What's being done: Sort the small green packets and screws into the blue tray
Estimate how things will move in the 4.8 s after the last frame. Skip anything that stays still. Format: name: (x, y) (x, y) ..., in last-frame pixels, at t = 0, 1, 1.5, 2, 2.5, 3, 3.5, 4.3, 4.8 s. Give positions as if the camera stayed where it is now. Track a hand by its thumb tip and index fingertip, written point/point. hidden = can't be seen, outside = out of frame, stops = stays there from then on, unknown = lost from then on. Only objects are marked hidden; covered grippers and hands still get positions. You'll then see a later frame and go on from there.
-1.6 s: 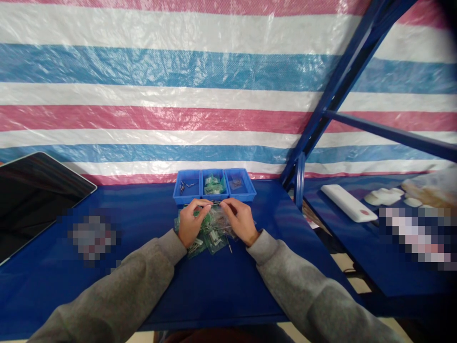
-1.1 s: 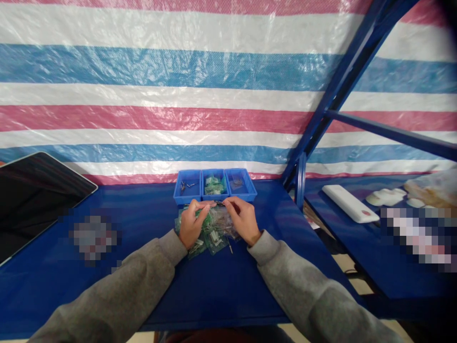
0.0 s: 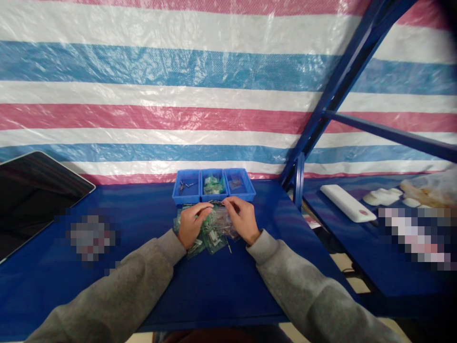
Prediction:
small metal screw: (216, 203) (215, 206) (196, 178) hidden hidden hidden hidden hidden hidden
left hand: (209, 209)/(212, 208) (212, 211)/(214, 211) (194, 183)/(195, 184) (197, 210)/(208, 206) (195, 213)/(199, 212) (207, 201)/(206, 198) (214, 210)/(214, 208) (215, 211)/(214, 213) (214, 211)/(214, 212)
right hand: (227, 203)/(222, 206) (222, 207)/(221, 216) (224, 204)/(221, 212) (225, 203)/(222, 212) (225, 204)/(222, 213) (219, 208)/(218, 209) (219, 210)/(218, 211) (222, 207)/(220, 211) (218, 211)/(220, 215)

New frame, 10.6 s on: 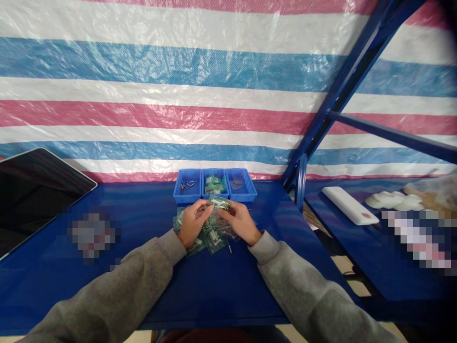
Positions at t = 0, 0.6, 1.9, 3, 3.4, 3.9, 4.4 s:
left hand: (213, 208)/(214, 207) (211, 208)/(210, 217) (212, 207)/(213, 213) (212, 209)/(214, 207) (210, 208)/(213, 207) (211, 208)/(208, 205) (210, 206)/(209, 213)
right hand: (218, 210)/(215, 208) (218, 211)/(220, 211) (218, 211)/(219, 216) (217, 214)/(221, 221) (218, 213)/(219, 220) (217, 213)/(222, 223) (217, 214)/(216, 214)

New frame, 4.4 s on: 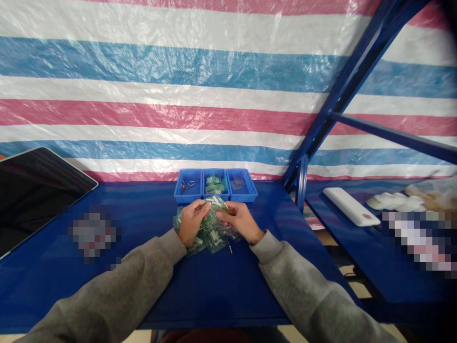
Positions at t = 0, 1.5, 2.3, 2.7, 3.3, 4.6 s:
left hand: (211, 206)/(210, 213) (216, 211)/(217, 210) (214, 208)/(214, 216) (215, 210)/(217, 214) (216, 211)/(215, 214) (220, 218)/(220, 216)
right hand: (218, 214)/(217, 214) (219, 213)/(225, 219) (222, 209)/(222, 213) (220, 212)/(221, 215) (219, 213)/(225, 220) (219, 212)/(226, 217)

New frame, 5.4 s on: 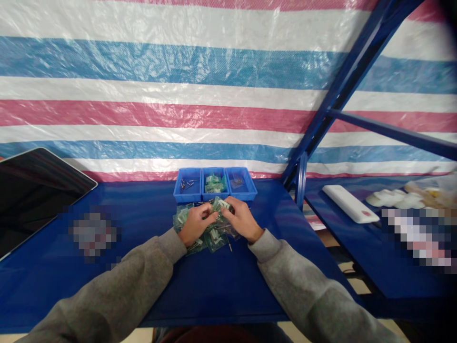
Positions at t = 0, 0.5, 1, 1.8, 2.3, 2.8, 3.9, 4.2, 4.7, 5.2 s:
left hand: (219, 214)/(216, 219) (219, 212)/(217, 214) (217, 211)/(216, 215) (218, 210)/(219, 210) (216, 208)/(216, 209) (220, 214)/(220, 211) (217, 209)/(217, 211) (220, 213)/(222, 209) (216, 208)/(215, 209) (217, 210)/(217, 207)

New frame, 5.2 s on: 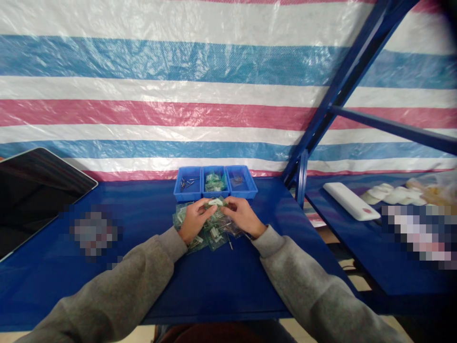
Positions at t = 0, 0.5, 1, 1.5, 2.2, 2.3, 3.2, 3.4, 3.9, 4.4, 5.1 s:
left hand: (217, 208)/(217, 206) (215, 204)/(216, 208) (216, 207)/(217, 206) (213, 204)/(215, 204) (220, 213)/(219, 209) (220, 213)/(219, 209) (216, 207)/(214, 202) (216, 207)/(213, 201) (218, 209)/(214, 198) (218, 209)/(218, 212) (219, 210)/(215, 220)

